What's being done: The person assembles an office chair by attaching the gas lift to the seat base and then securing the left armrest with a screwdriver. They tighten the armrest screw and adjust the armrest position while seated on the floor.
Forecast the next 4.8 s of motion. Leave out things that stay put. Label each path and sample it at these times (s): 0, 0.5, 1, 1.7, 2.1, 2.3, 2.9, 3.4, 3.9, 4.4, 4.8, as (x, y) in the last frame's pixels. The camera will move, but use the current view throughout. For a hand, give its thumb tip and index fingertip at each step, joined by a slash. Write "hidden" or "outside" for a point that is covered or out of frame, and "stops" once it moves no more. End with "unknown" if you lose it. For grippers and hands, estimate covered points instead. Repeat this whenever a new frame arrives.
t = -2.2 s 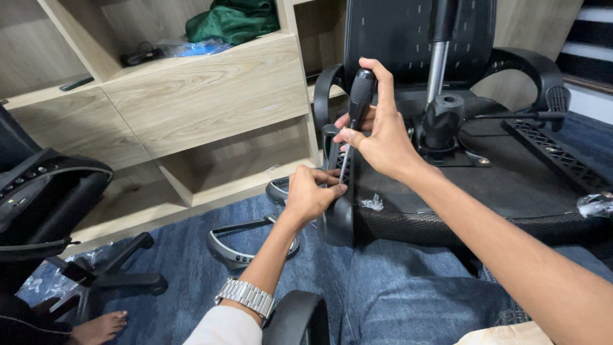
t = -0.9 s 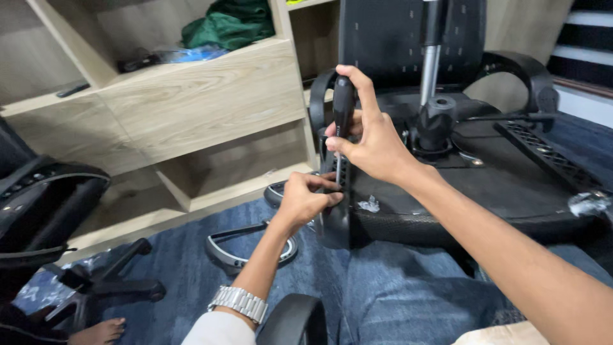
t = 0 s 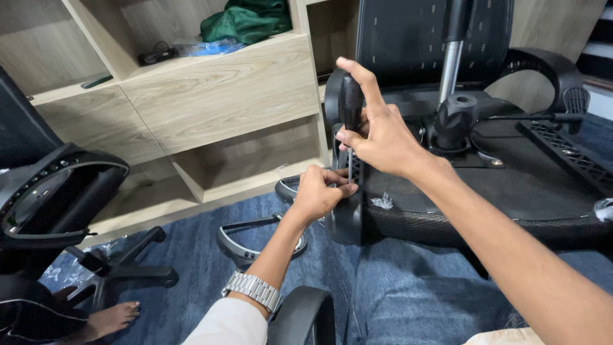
black-handled screwdriver: (351, 122) (353, 123) (355, 122) (356, 123) (357, 124) (355, 122) (350, 122) (348, 124) (352, 122) (362, 123) (366, 124)
left hand: (353, 189)/(348, 183) (355, 190)/(350, 182) (358, 189)/(350, 183) (357, 191)/(353, 182) (360, 195)/(354, 181) (359, 190)/(351, 181) (355, 189)/(348, 182) (355, 189)/(349, 184) (356, 189)/(349, 184) (356, 190)/(350, 184) (365, 200)/(350, 187)
right hand: (343, 136)/(347, 65) (342, 144)/(343, 72) (345, 134)/(349, 65) (346, 144)/(350, 67) (345, 147)/(353, 68) (345, 145)/(351, 62) (339, 143)/(349, 68) (336, 138)/(343, 73) (342, 143)/(350, 69) (347, 142)/(367, 69) (357, 134)/(372, 65)

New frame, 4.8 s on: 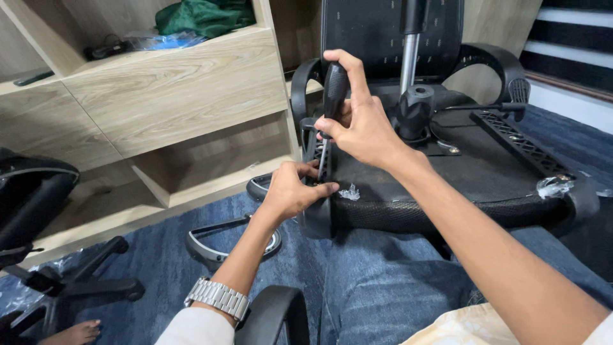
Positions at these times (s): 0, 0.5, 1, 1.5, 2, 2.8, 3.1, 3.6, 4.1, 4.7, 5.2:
black-handled screwdriver: (329, 113) (328, 113) (334, 112) (319, 116) (322, 115) (337, 115) (332, 111) (321, 117) (317, 121) (316, 118) (321, 116)
left hand: (334, 190)/(319, 178) (331, 186)/(321, 175) (324, 180)/(323, 174) stops
right hand: (321, 124)/(333, 53) (318, 133)/(330, 56) (326, 127)/(339, 48) (309, 138)/(313, 61) (307, 139)/(319, 61) (323, 133)/(338, 56) (323, 126)/(337, 48) (310, 133)/(316, 57) (301, 139)/(307, 63) (300, 137)/(307, 57) (311, 135)/(317, 58)

